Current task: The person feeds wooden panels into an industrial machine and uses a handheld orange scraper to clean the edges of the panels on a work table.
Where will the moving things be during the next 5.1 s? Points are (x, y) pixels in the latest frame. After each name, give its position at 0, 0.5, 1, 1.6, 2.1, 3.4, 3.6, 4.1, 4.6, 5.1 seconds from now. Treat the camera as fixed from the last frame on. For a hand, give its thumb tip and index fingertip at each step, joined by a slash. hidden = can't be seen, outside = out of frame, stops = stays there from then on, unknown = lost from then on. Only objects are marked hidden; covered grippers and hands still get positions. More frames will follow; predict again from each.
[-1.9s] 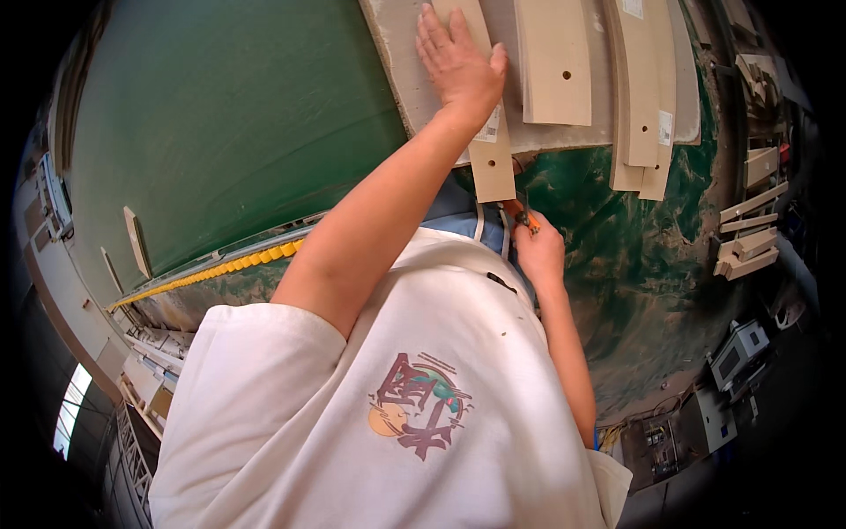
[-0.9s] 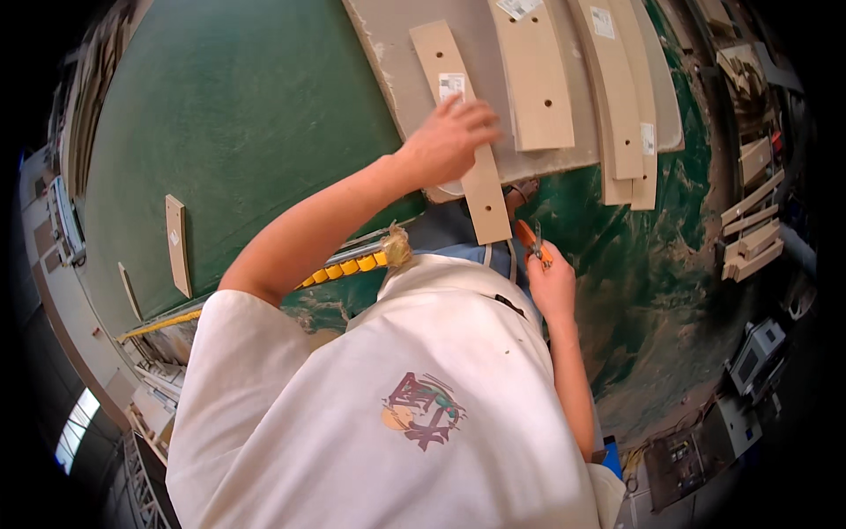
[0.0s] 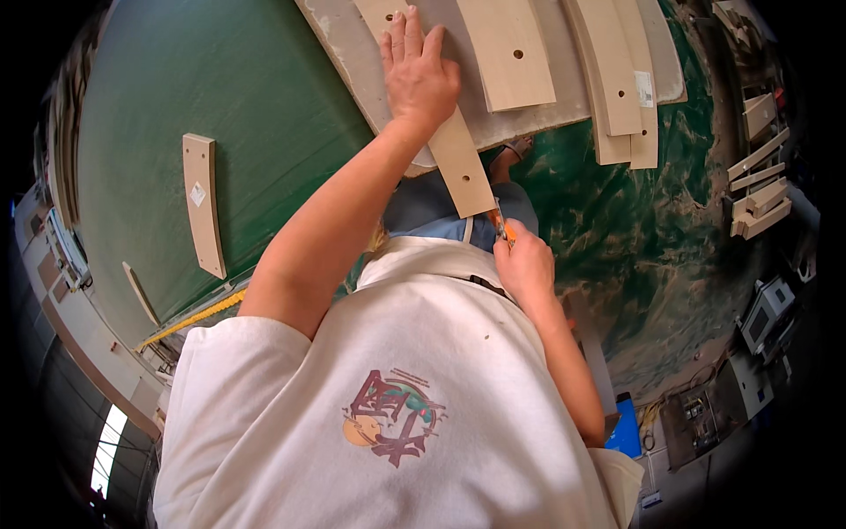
orange handheld scraper: (502, 225) (500, 216) (557, 234) (576, 261) (597, 218) (580, 234) (572, 235) (596, 265) (591, 278) hidden
narrow wooden panel with label: (432, 106) (430, 105) (426, 100) (622, 19) (616, 3) stops
wooden panel with corner holes and label: (202, 205) (202, 205) (202, 205) (202, 205) (393, 27) (211, 147) (235, 116) outside (385, 10) (385, 10)
long wooden panel with corner holes: (140, 294) (140, 294) (140, 294) (140, 294) (140, 294) (208, 169) (230, 141) (402, 148) (454, 154) (454, 154)
stack of wide wooden panels: (508, 40) (508, 40) (508, 40) (508, 40) (508, 40) (508, 40) (508, 40) (508, 40) (508, 40) outside
left hand: (447, 58)/(446, 27) (442, 56)/(436, 22) (456, 51)/outside (643, 4)/outside (467, 72)/(428, 30) (230, 181)/(191, 139) (253, 152)/(209, 105) (387, 6)/outside outside outside
right hand: (504, 239)/(508, 229) (498, 224)/(502, 218) (559, 248)/(554, 246) (583, 268)/(580, 260) (605, 232)/(602, 220) (585, 225)/(582, 221) (576, 228)/(575, 222) (600, 260)/(598, 254) (597, 276)/(597, 272) (595, 298)/(598, 291)

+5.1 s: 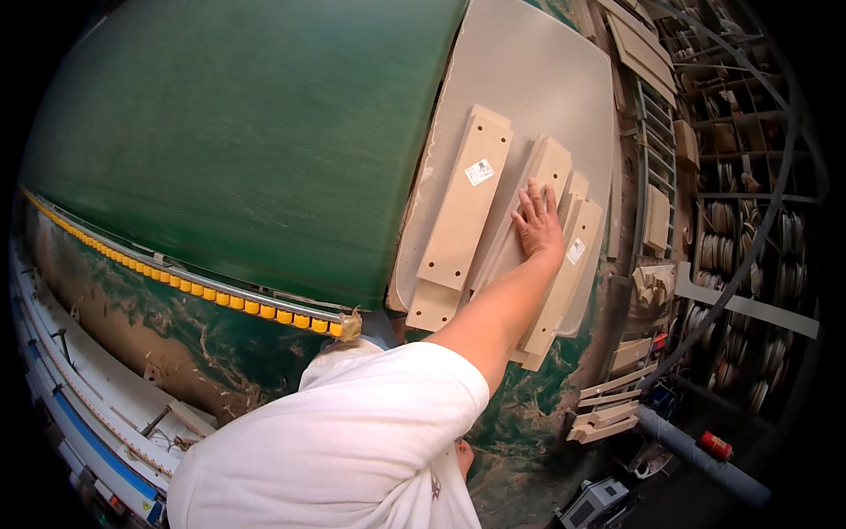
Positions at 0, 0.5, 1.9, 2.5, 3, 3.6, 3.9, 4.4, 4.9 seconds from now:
orange handheld scraper: hidden hidden (569, 232) (550, 365) (469, 400) (462, 382) (469, 398) (461, 387) (464, 388)
stack of wide wooden panels: (526, 218) (527, 213) (534, 244) (573, 307) (500, 323) (500, 299) (497, 297) (491, 292) (487, 292)
left hand: (544, 220)/(545, 185) (550, 217)/(541, 178) (556, 217)/(528, 199) (558, 314)/(571, 287) (504, 315)/(498, 336) (478, 299)/(521, 322) (473, 291)/(518, 325) (481, 294)/(508, 323) (453, 375)/(447, 365)
right hand: (450, 441)/(452, 438) (464, 431)/(466, 425) (558, 229)/(550, 222) (548, 370)/(548, 355) (470, 409)/(469, 395) (460, 386)/(459, 376) (461, 409)/(473, 396) (455, 400)/(465, 387) (455, 402)/(471, 388)

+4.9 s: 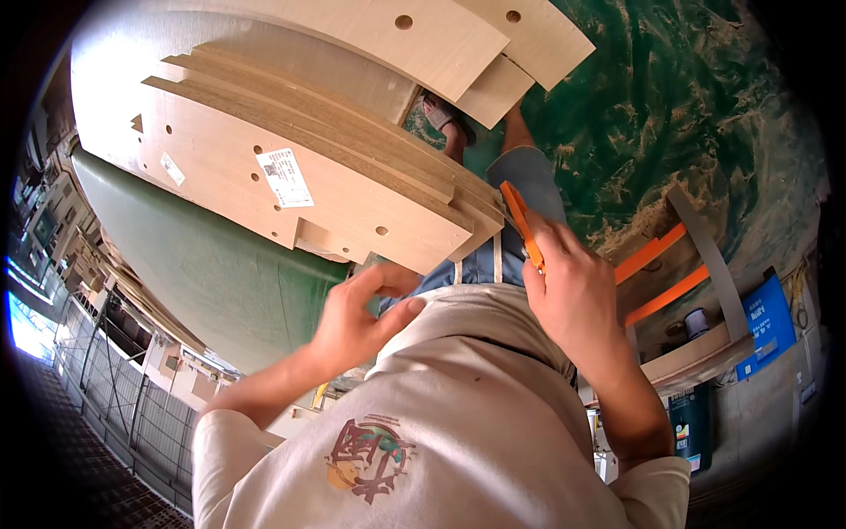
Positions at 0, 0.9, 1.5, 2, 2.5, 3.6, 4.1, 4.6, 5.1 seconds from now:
orange handheld scraper: (524, 227) (526, 220) (521, 228) (522, 228) (516, 212) stops
left hand: (417, 307)/(414, 283) (421, 246)/(436, 230) (422, 240)/(435, 207) stops
right hand: (529, 265)/(534, 215) (535, 248)/(534, 213) (533, 265)/(532, 221) (527, 263)/(533, 219) (527, 247)/(526, 204) (528, 251)/(534, 209) (533, 245)/(535, 210) (527, 247)/(529, 208) (532, 242)/(531, 207)

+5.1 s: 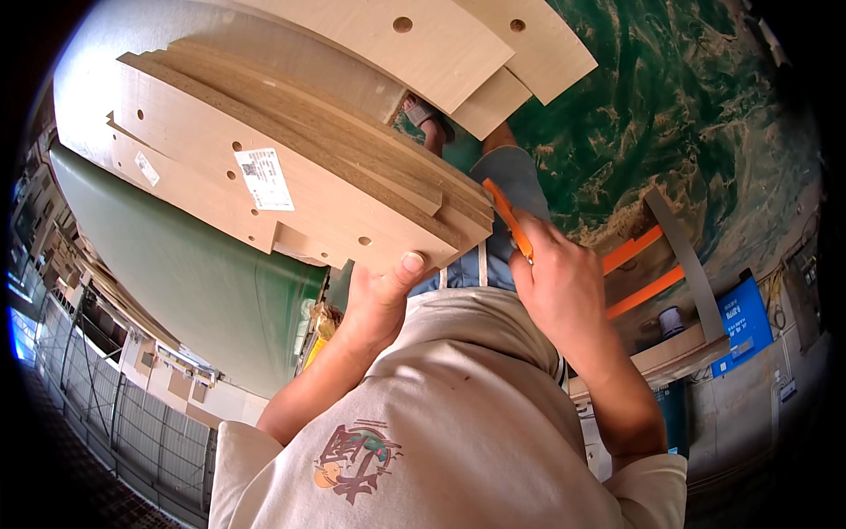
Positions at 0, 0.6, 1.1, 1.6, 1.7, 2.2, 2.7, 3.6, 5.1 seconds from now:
orange handheld scraper: (509, 221) (502, 197) (503, 208) (507, 222) (509, 223) (511, 236) (518, 240) (525, 203) (527, 244)
stack of wide wooden panels: (291, 165) (289, 164) (291, 159) (290, 157) (292, 156) (292, 157) (293, 158) (291, 154) (312, 160)
left hand: (412, 257)/(417, 215) (410, 260)/(416, 216) (410, 246)/(424, 234) (407, 250)/(424, 243) (412, 248)/(430, 248) (413, 248)/(412, 220) (419, 253)/(422, 206) (412, 251)/(423, 209) (380, 242)/(381, 227)
right hand: (521, 252)/(521, 217) (511, 231)/(510, 196) (513, 238)/(513, 202) (515, 253)/(518, 216) (515, 251)/(517, 216) (515, 279)/(526, 233) (521, 281)/(531, 236) (530, 234)/(533, 207) (532, 281)/(543, 239)

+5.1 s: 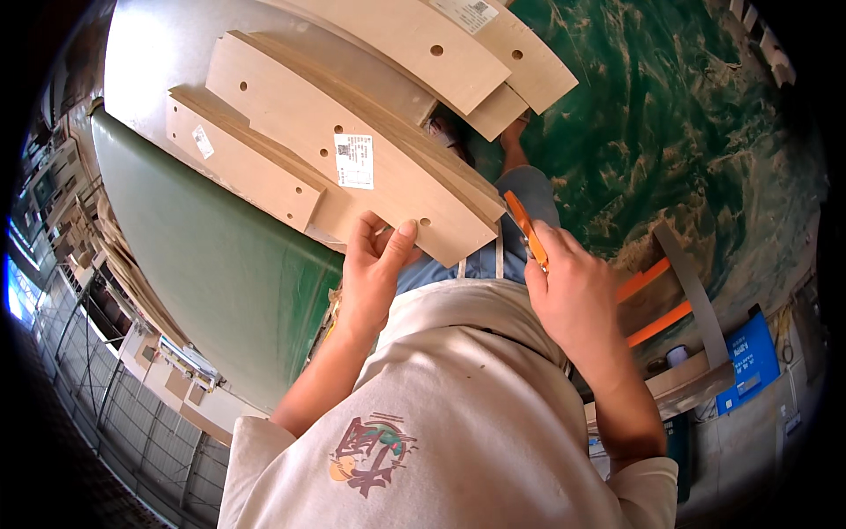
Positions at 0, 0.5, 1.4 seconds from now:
left hand: (405, 219)/(406, 214) (424, 209)/(427, 190) (419, 208)/(423, 190)
right hand: (531, 263)/(540, 226) (528, 271)/(542, 233) (530, 233)/(536, 219)

